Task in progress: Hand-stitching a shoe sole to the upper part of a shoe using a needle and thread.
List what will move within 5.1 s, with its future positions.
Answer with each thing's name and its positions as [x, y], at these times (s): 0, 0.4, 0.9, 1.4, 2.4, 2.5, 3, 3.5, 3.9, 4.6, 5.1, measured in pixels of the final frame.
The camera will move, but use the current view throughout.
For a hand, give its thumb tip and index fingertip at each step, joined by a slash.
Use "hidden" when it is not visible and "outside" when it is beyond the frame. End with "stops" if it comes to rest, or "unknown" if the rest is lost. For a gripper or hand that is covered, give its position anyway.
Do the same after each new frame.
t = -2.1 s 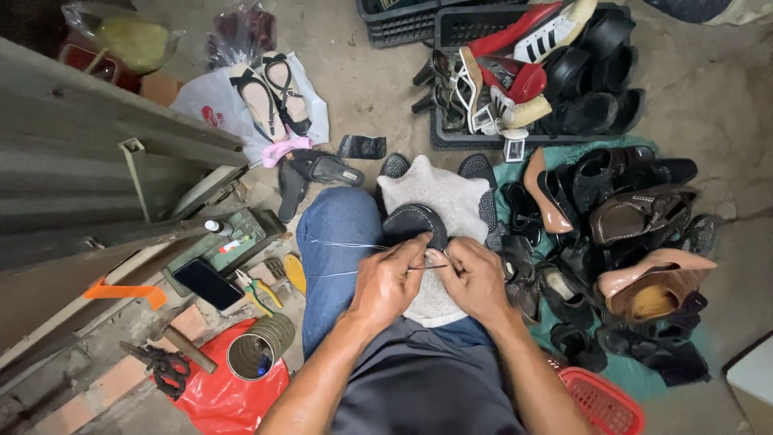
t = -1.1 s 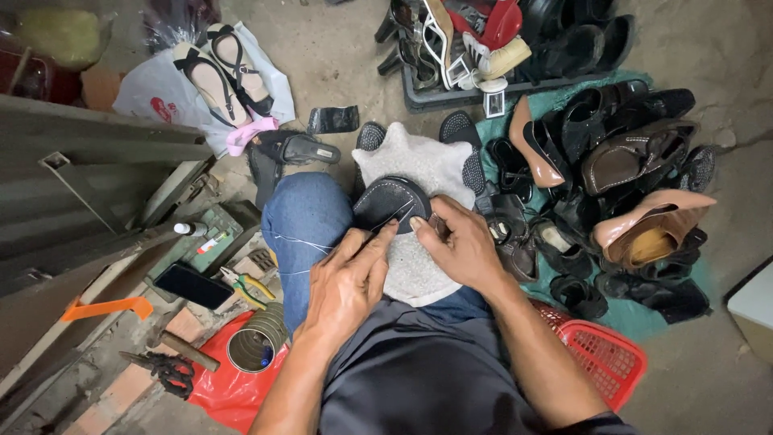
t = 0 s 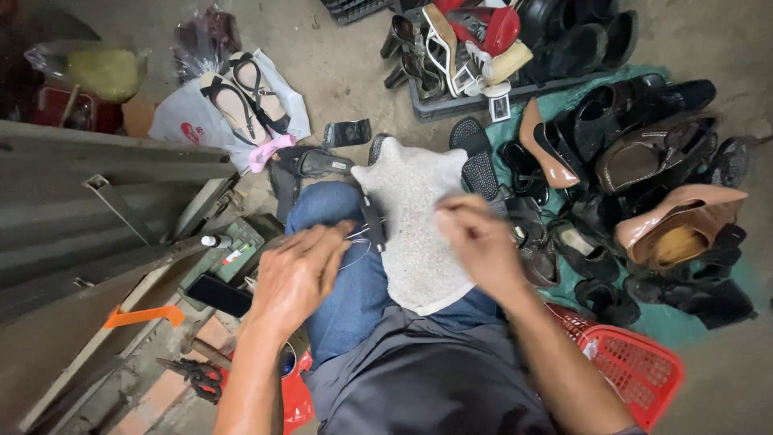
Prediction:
black sandal with white stitching: [373, 222] [373, 222] [371, 225] [362, 228] [371, 216] [371, 215] [373, 215] [380, 213] [388, 208] [379, 212] [364, 221]
stitching awl needle: [358, 232] [360, 231] [360, 233] [294, 265] [352, 268] [354, 277] [376, 268] [357, 237] [290, 329] [188, 371] [339, 260]
white thread: [360, 245] [360, 243] [382, 225] [326, 254] [360, 222] [359, 221] [315, 253] [368, 214] [351, 254] [346, 259] [362, 237]
left hand: [347, 240]/[359, 240] [350, 239]/[358, 236] [368, 239]/[358, 239] [320, 263]/[282, 258] [361, 249]/[357, 272] [361, 258]/[358, 280] [381, 257]/[378, 260] [374, 223]/[373, 221] [314, 340]/[307, 335] [201, 379]/[185, 372] [355, 252]/[359, 234]
right hand: [435, 223]/[435, 230] [396, 234]/[392, 228] [397, 230]/[383, 218] [403, 240]/[388, 234] [376, 239]/[399, 243] [377, 235]/[401, 244] [385, 239]/[403, 244] [381, 229]/[408, 242] [407, 215]/[421, 220] [395, 225]/[412, 230] [461, 214]/[467, 205]

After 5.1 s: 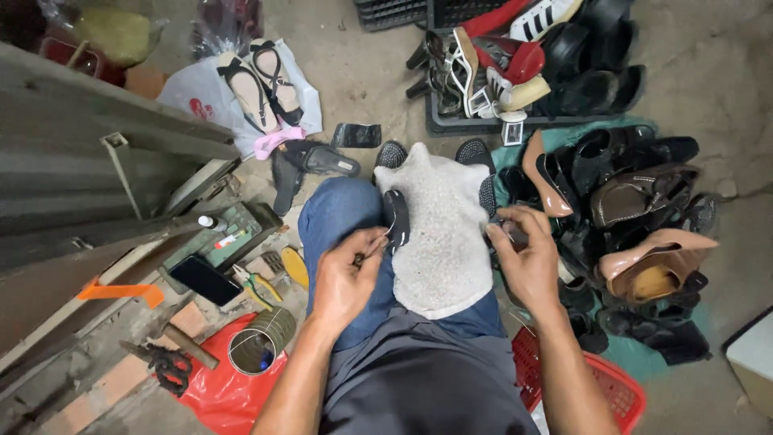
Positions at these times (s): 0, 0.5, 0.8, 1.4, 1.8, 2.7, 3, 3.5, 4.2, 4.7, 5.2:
black sandal with white stitching: [396, 220] [416, 214] [416, 214] [431, 211] [432, 215] [429, 216] [429, 225] [417, 231] [407, 228] stops
stitching awl needle: [366, 255] [416, 261] [425, 258] [418, 228] [427, 230] [406, 232] [412, 235] [403, 240] [381, 240] [351, 257] [369, 258]
white thread: [389, 236] [342, 263] [337, 264] [430, 222] [431, 222] [422, 214] [436, 234] [422, 235] [421, 236] [388, 237] [391, 234]
left hand: [382, 249]/[389, 232] [407, 251]/[422, 228] [412, 249]/[433, 228] [413, 238]/[424, 217] [425, 250]/[445, 231] [412, 241]/[423, 239] [403, 237]/[415, 239] [399, 240]/[400, 243] [396, 246]/[360, 252] [367, 261]/[346, 275] [391, 251]/[396, 246]
right hand: [487, 228]/[495, 219] [464, 228]/[463, 251] [443, 239]/[449, 212] [447, 227]/[467, 246] [451, 229]/[463, 243] [424, 236]/[446, 256] [439, 242]/[446, 245] [431, 250]/[423, 243] [444, 252]/[434, 214] [458, 274]/[435, 275] [402, 262]/[419, 223]

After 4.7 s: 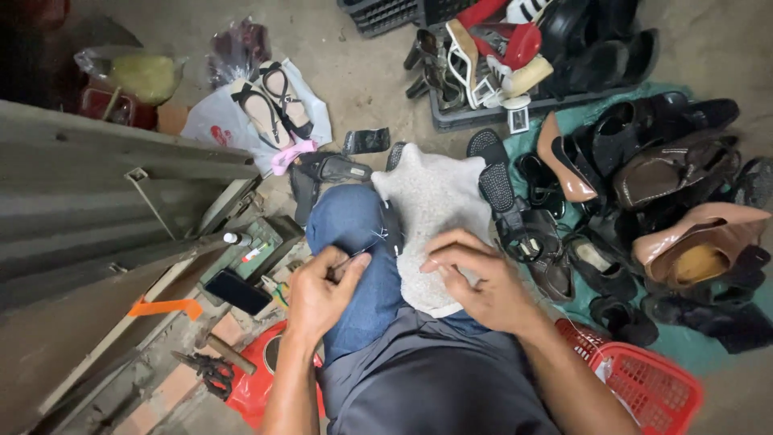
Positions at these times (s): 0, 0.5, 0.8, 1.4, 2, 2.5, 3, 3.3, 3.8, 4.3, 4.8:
black sandal with white stitching: [390, 227] [395, 228] [395, 230] [396, 221] [390, 224] [390, 224] [397, 220] [398, 216] [423, 221] [433, 213] [431, 213]
stitching awl needle: [350, 260] [365, 259] [373, 290] [355, 274] [334, 274] [317, 274] [366, 260] [394, 256] [383, 221] [422, 222] [425, 220]
white thread: [379, 237] [384, 234] [360, 254] [385, 238] [348, 274] [362, 253] [392, 229] [398, 216] [416, 228] [439, 216] [440, 214]
left hand: [365, 262]/[347, 277] [385, 251]/[390, 245] [392, 282]/[383, 293] [371, 282]/[370, 275] [234, 396]/[239, 402] [331, 272]/[322, 249] [383, 249]/[392, 236] [391, 239]/[401, 226] [377, 250]/[382, 227] [419, 244]/[439, 225] [420, 245]/[440, 227]
right hand: [444, 267]/[423, 270] [397, 261]/[408, 221] [399, 252]/[411, 244] [399, 247]/[420, 249] [463, 218]/[460, 213] [406, 236]/[406, 210] [406, 250]/[413, 216] [401, 244]/[419, 245] [442, 227]/[458, 237] stops

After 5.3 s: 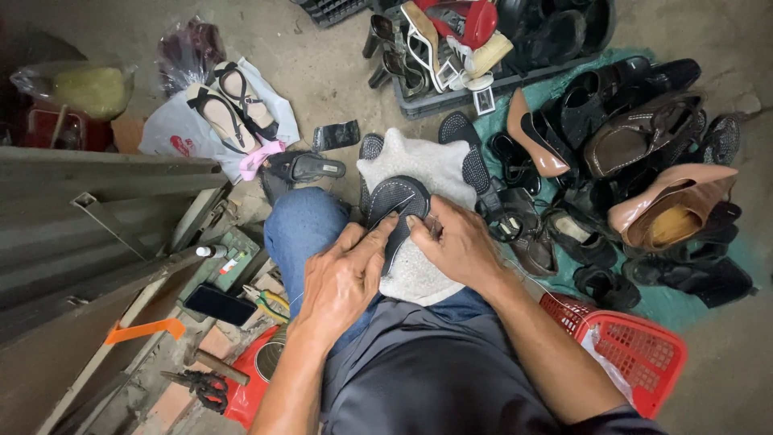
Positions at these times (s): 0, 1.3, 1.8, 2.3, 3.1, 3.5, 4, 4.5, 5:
black sandal with white stitching: [396, 211] [373, 236] [372, 231] [371, 234] [360, 231] [360, 231] [361, 225] [362, 223] [366, 218]
stitching awl needle: [386, 216] [343, 218] [344, 218] [354, 213] [311, 248] [309, 249] [315, 250] [330, 259] [332, 243]
white thread: [402, 207] [353, 267] [367, 263] [377, 212] [331, 227] [317, 226] [334, 219] [345, 229] [350, 217]
left hand: [376, 242]/[400, 221] [325, 246]/[341, 215] [337, 228]/[341, 216] [350, 216]/[353, 219] [328, 250]/[318, 260] [323, 245]/[329, 240] [331, 245]/[324, 234] [355, 257]/[351, 261] [350, 227]/[342, 254]
right hand: [409, 222]/[429, 231] [445, 193]/[457, 192] [393, 236]/[386, 231] [383, 217]/[366, 191] [435, 229]/[416, 221] [425, 232]/[417, 241] [355, 240]/[367, 203] [359, 239]/[382, 236] [365, 233]/[390, 232]

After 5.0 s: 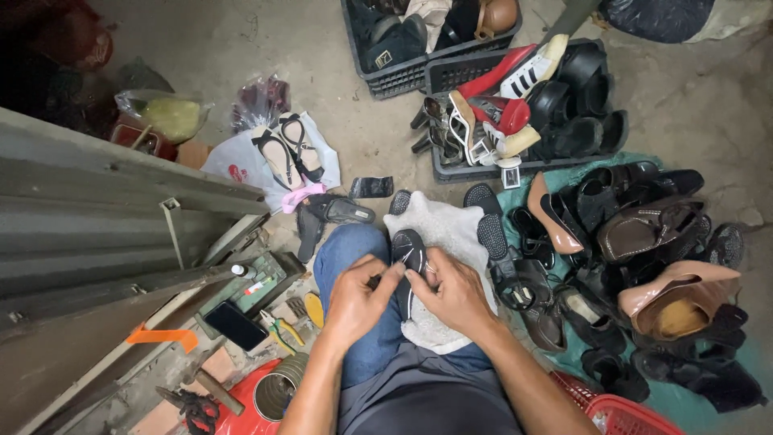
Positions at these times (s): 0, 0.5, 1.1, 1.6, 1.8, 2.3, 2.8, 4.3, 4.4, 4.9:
black sandal with white stitching: [407, 263] [407, 263] [405, 264] [398, 274] [398, 274] [401, 266] [404, 254] [428, 280] [426, 283] [422, 280]
stitching awl needle: [379, 279] [368, 273] [364, 307] [328, 297] [319, 294] [376, 280] [401, 281] [407, 261] stops
white thread: [405, 257] [401, 256] [395, 270] [372, 272] [366, 273] [398, 246] [410, 259] [429, 251] [428, 253] [427, 258]
left hand: [397, 268]/[386, 291] [383, 269]/[392, 258] [371, 316]/[373, 315] unknown
right hand: [407, 276]/[430, 278] [407, 275]/[430, 277] [410, 278]/[421, 263] [484, 257]/[494, 238] [429, 264]/[428, 227] [461, 250]/[453, 262] [415, 277]/[430, 284] [444, 265]/[449, 269] [440, 270]/[450, 276] [433, 274]/[442, 277]

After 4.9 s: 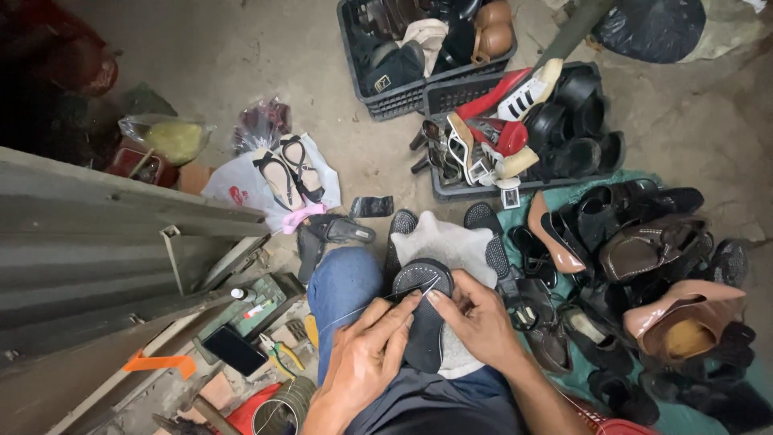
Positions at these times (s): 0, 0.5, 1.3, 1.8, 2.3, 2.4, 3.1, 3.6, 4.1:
black sandal with white stitching: [423, 308] [422, 310] [405, 318] [409, 325] [401, 318] stops
stitching awl needle: [413, 291] [413, 291] [377, 286] [384, 282] [384, 281] [384, 276] [378, 277] [352, 297] [362, 304]
white thread: [428, 286] [428, 286] [391, 280] [404, 291] [406, 278] [405, 277] [403, 274] [376, 275] [383, 275]
left hand: [403, 326]/[415, 299] [403, 326]/[416, 298] [351, 307]/[378, 285] [359, 304]/[382, 280] [378, 290]/[380, 282] [376, 289]/[380, 280] [387, 285]/[370, 285] [361, 297]/[342, 294] [380, 303]/[384, 303]
right hand: [434, 300]/[443, 303] [434, 303]/[438, 299] [393, 298]/[409, 289] [404, 302]/[414, 288] [420, 290]/[421, 277] [422, 293]/[421, 288] [416, 288]/[405, 258] [429, 315]/[419, 310] [419, 304]/[417, 273]

